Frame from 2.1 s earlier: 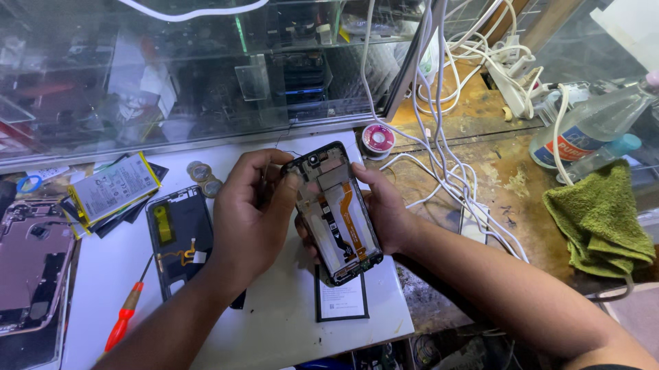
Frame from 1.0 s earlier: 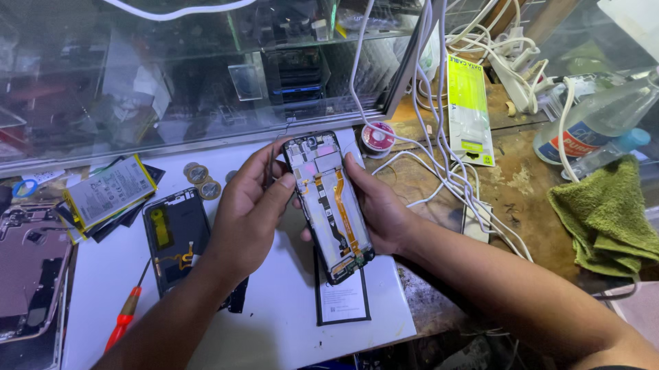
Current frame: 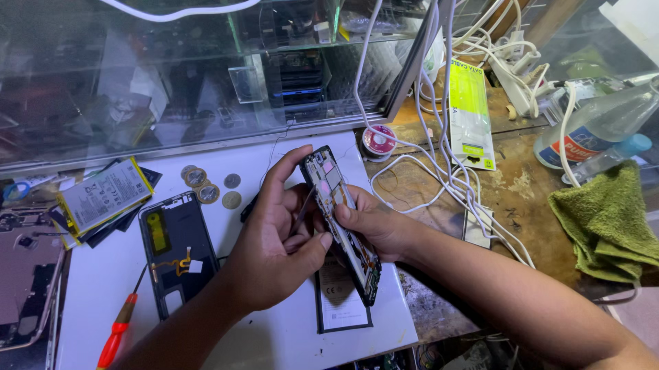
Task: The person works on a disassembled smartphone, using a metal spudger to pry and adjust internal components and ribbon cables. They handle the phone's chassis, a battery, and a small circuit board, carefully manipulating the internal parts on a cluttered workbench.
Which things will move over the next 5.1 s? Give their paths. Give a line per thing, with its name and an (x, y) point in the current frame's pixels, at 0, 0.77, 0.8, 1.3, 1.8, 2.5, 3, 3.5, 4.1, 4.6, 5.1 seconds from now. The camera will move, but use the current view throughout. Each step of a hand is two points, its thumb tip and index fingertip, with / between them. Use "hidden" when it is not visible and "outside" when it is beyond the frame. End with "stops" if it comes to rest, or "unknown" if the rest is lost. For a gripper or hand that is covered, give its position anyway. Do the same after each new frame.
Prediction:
thin metal spudger: (304, 209) (299, 207) (300, 206) (301, 205) (300, 208) (300, 208) (299, 209) (298, 211) (294, 210) (294, 210) (287, 212)
left hand: (326, 243)/(306, 149) (326, 245)/(305, 154) (325, 245)/(305, 154) (324, 244)/(308, 155) (325, 245)/(308, 156) (325, 246)/(307, 157) (324, 246)/(306, 157) (324, 248)/(304, 158) (312, 235)/(303, 162) (314, 235)/(303, 163) (306, 224)/(299, 163)
right hand: (343, 207)/(319, 211) (338, 212)/(316, 211) (338, 213)/(316, 210) (339, 211)/(316, 207) (337, 214)/(315, 211) (337, 212)/(313, 207) (334, 213)/(312, 209) (335, 214)/(312, 210) (335, 218)/(308, 212) stops

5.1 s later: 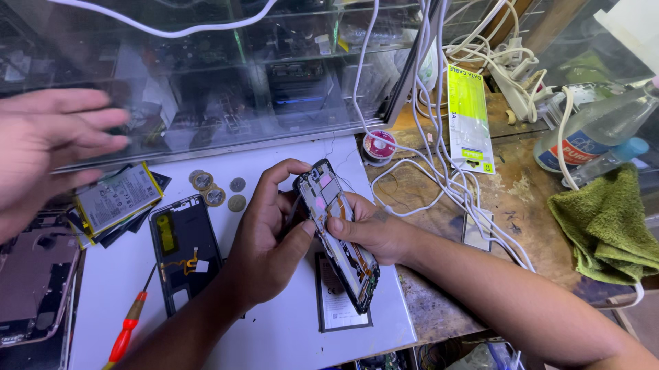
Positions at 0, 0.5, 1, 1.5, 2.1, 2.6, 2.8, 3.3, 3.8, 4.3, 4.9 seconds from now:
left hand: (310, 225)/(303, 167) (310, 231)/(305, 174) (312, 231)/(308, 177) (314, 231)/(308, 178) (312, 232)/(308, 179) (312, 232)/(308, 179) (312, 232)/(308, 179) (312, 233)/(308, 180) (313, 234)/(307, 180) (313, 233)/(309, 178) (320, 237)/(311, 172)

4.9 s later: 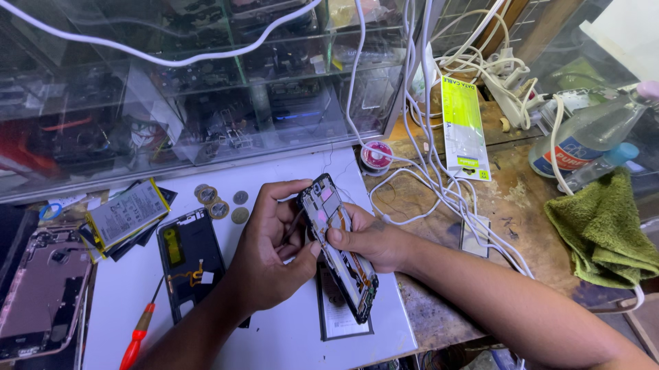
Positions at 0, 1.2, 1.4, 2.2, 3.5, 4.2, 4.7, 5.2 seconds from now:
open smartphone chassis with ribbon cables: (338, 247) (337, 245) (338, 245) (338, 239) (320, 220) stops
thin metal spudger: (292, 224) (301, 222) (301, 221) (301, 215) (258, 199) (267, 198) stops
left hand: (318, 247)/(308, 186) (324, 263)/(311, 181) (323, 263)/(310, 179) (317, 248)/(305, 173) (282, 198)/(272, 171) stops
right hand: (333, 233)/(313, 223) (336, 228)/(312, 223) (335, 229)/(314, 221) (333, 215)/(316, 214) (346, 168)/(291, 197) (341, 171)/(297, 198) (342, 173)/(300, 190) (339, 175)/(295, 193)

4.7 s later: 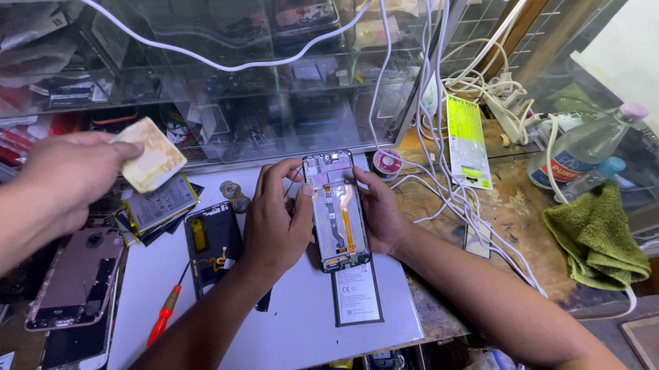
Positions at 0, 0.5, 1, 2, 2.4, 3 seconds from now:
open smartphone chassis with ribbon cables: (337, 210) (338, 210) (337, 211) (338, 213) (337, 214) (347, 219)
left hand: (306, 190)/(300, 164) (308, 189)/(300, 161) (308, 191)/(300, 161) (309, 193)/(301, 161) (310, 195)/(305, 164) (321, 217)/(319, 152)
right hand: (359, 168)/(317, 182) (356, 169)/(313, 185) (354, 173)/(313, 187) (351, 177)/(312, 190) (347, 185)/(311, 197) (342, 188)/(325, 204)

